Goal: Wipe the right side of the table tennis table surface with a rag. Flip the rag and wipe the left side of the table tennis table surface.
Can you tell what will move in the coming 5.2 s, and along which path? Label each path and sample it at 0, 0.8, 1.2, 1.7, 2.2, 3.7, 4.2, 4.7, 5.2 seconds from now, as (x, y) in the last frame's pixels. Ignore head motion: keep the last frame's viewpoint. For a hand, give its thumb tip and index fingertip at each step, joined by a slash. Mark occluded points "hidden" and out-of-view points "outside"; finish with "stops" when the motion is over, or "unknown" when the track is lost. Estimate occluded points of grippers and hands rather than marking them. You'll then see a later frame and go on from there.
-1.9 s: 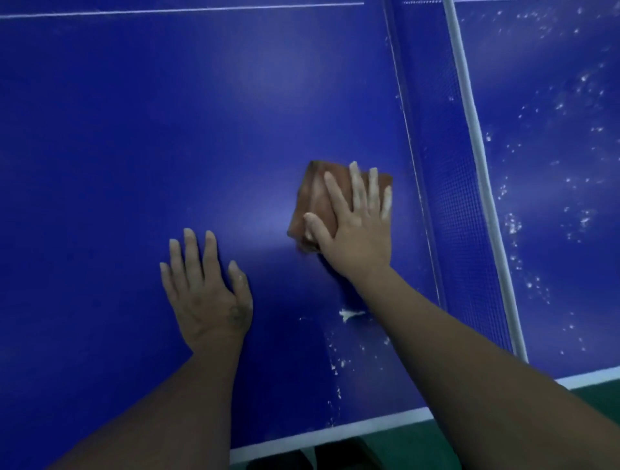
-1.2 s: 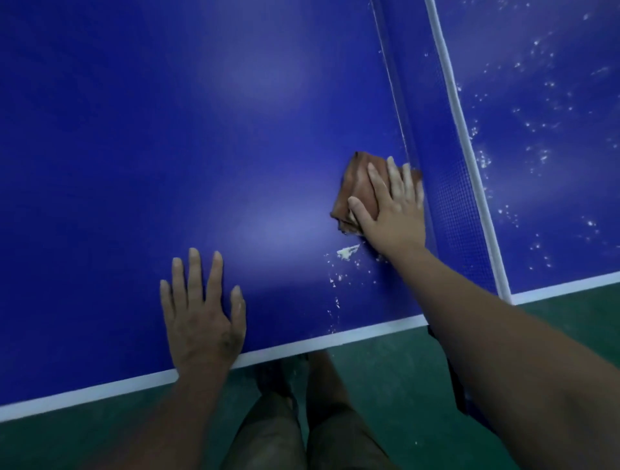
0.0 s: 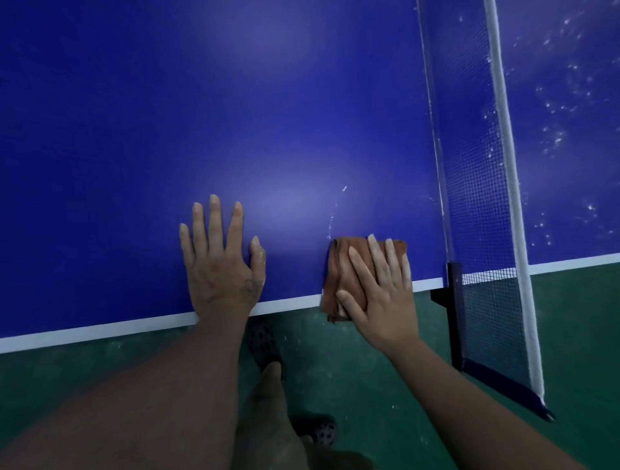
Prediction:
folded brown rag: (364, 277) (369, 286) (326, 246) (369, 212) (346, 276) (391, 257) (409, 283) (432, 388) outside
left hand: (249, 236)/(227, 201) (247, 235)/(228, 201) (245, 236)/(228, 202) (246, 238)/(227, 203) (247, 236)/(229, 203) (244, 236)/(227, 203) (246, 237)/(228, 204) (274, 296)/(268, 262) (397, 453)/(405, 402)
right hand: (344, 285)/(356, 247) (347, 294)/(356, 258) (304, 246)/(324, 212) (348, 211)/(370, 181) (324, 277)/(341, 244) (371, 253)/(394, 226) (404, 286)/(426, 273) (442, 397)/(444, 359) outside/(505, 468)

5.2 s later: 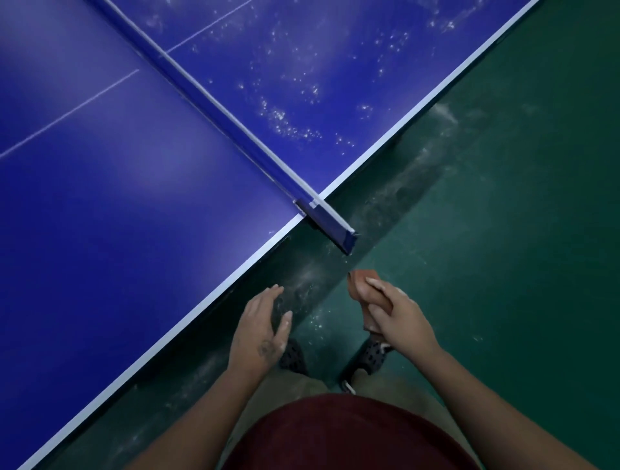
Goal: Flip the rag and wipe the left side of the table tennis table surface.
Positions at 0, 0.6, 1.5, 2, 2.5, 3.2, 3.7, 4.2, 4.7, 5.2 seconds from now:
folded brown rag: (369, 300) (468, 269) (434, 170) (369, 138) (359, 107) (337, 148) (318, 169) (298, 147) (260, 116) (252, 108)
left hand: (288, 314)/(280, 287) (404, 271)/(387, 247) (374, 178)/(359, 162) (368, 128)/(357, 139) (371, 120)/(372, 116) (342, 173)/(330, 169) (328, 185)/(298, 185) (331, 178)/(305, 181) (312, 166)/(291, 170) (283, 144)/(261, 146)
right hand: (374, 308)/(367, 280) (466, 269)/(462, 240) (433, 176)/(424, 150) (376, 140)/(357, 126) (380, 120)/(352, 100) (369, 153)/(358, 149) (328, 184)/(304, 176) (299, 162)/(279, 147) (261, 130)/(244, 114) (253, 122)/(233, 107)

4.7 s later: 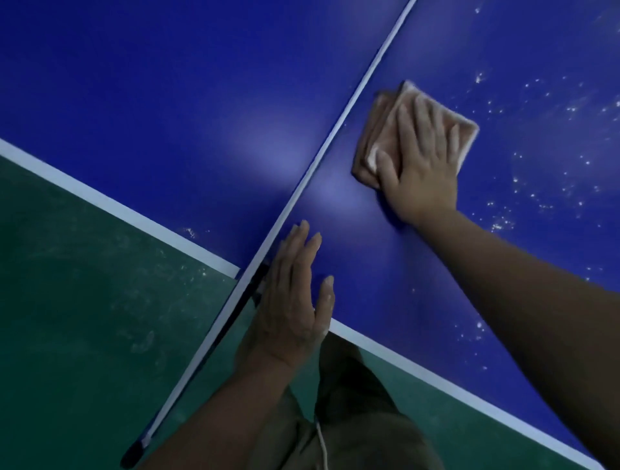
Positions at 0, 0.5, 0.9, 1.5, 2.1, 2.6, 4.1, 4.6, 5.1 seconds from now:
folded brown rag: (413, 140) (428, 119) (433, 92) (499, 11) outside outside (555, 85) (590, 36) (536, 86)
left hand: (325, 273)/(311, 235) (366, 201)/(350, 163) (401, 164)/(374, 117) (438, 96)/(417, 50) (433, 100)/(420, 47) (430, 101)/(419, 48) (431, 99)/(419, 49) (429, 96)/(420, 48) (424, 93)/(423, 45)
right hand: (385, 151)/(411, 107) (399, 129)/(422, 80) (402, 103)/(419, 55) (467, 18)/outside outside outside (525, 86)/(557, 52) (561, 38)/(593, 4) (511, 80)/(548, 54)

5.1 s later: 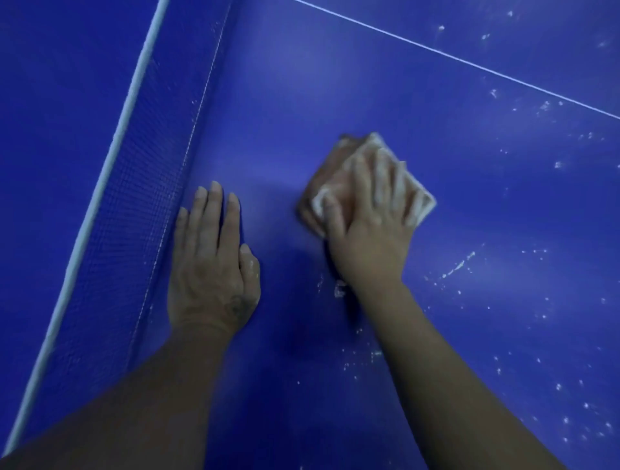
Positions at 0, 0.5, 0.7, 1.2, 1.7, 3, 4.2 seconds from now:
folded brown rag: (364, 195) (400, 236) (326, 273) (377, 287) (435, 350) (377, 461) outside
left hand: (239, 242)/(219, 194) (240, 248)/(226, 198) (228, 294)/(212, 247) (208, 395)/(194, 344) (205, 392)/(191, 342) (204, 398)/(192, 348) (369, 460)/(349, 410)
right hand: (335, 197)/(364, 159) (369, 232)/(403, 197) (292, 287)/(313, 237) (341, 287)/(376, 248) (403, 351)/(435, 312) (347, 461)/(367, 412) outside

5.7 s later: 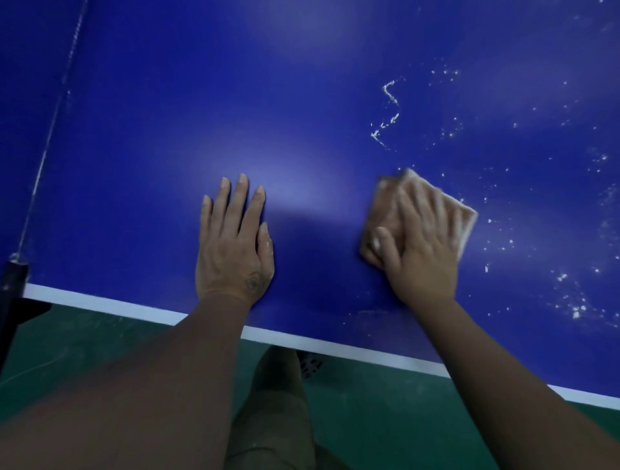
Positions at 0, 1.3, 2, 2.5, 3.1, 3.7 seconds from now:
folded brown rag: (417, 227) (345, 312) (365, 219) (388, 203) (449, 183) (466, 135)
left hand: (257, 219)/(249, 182) (257, 220)/(250, 182) (257, 221)/(246, 182) (263, 220)/(245, 180) (296, 106)/(277, 69) (296, 88)/(270, 44)
right hand: (386, 228)/(407, 192) (309, 324)/(323, 279) (332, 228)/(345, 185) (353, 206)/(377, 166) (418, 183)/(445, 148) (436, 135)/(463, 101)

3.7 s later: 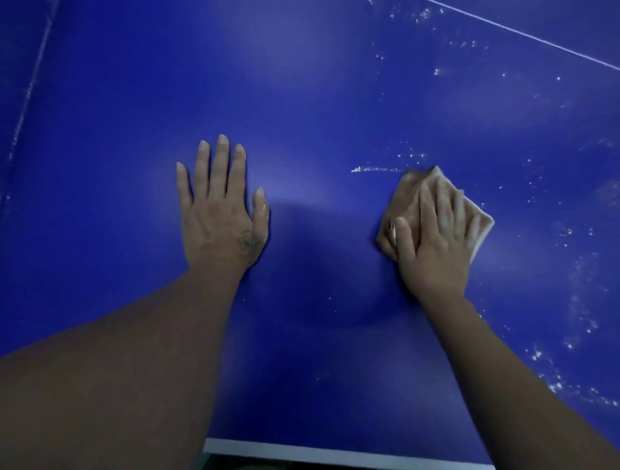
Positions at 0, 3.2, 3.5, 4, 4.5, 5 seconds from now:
folded brown rag: (434, 221) (359, 47) (455, 59) (388, 144) (464, 151) (424, 189)
left hand: (257, 185)/(228, 141) (243, 190)/(230, 151) (244, 191)/(230, 152) (241, 186)/(228, 148) stops
right hand: (404, 220)/(430, 185) (328, 48)/(345, 7) (426, 60)/(444, 31) (355, 155)/(373, 114) (436, 143)/(465, 115) (393, 174)/(424, 147)

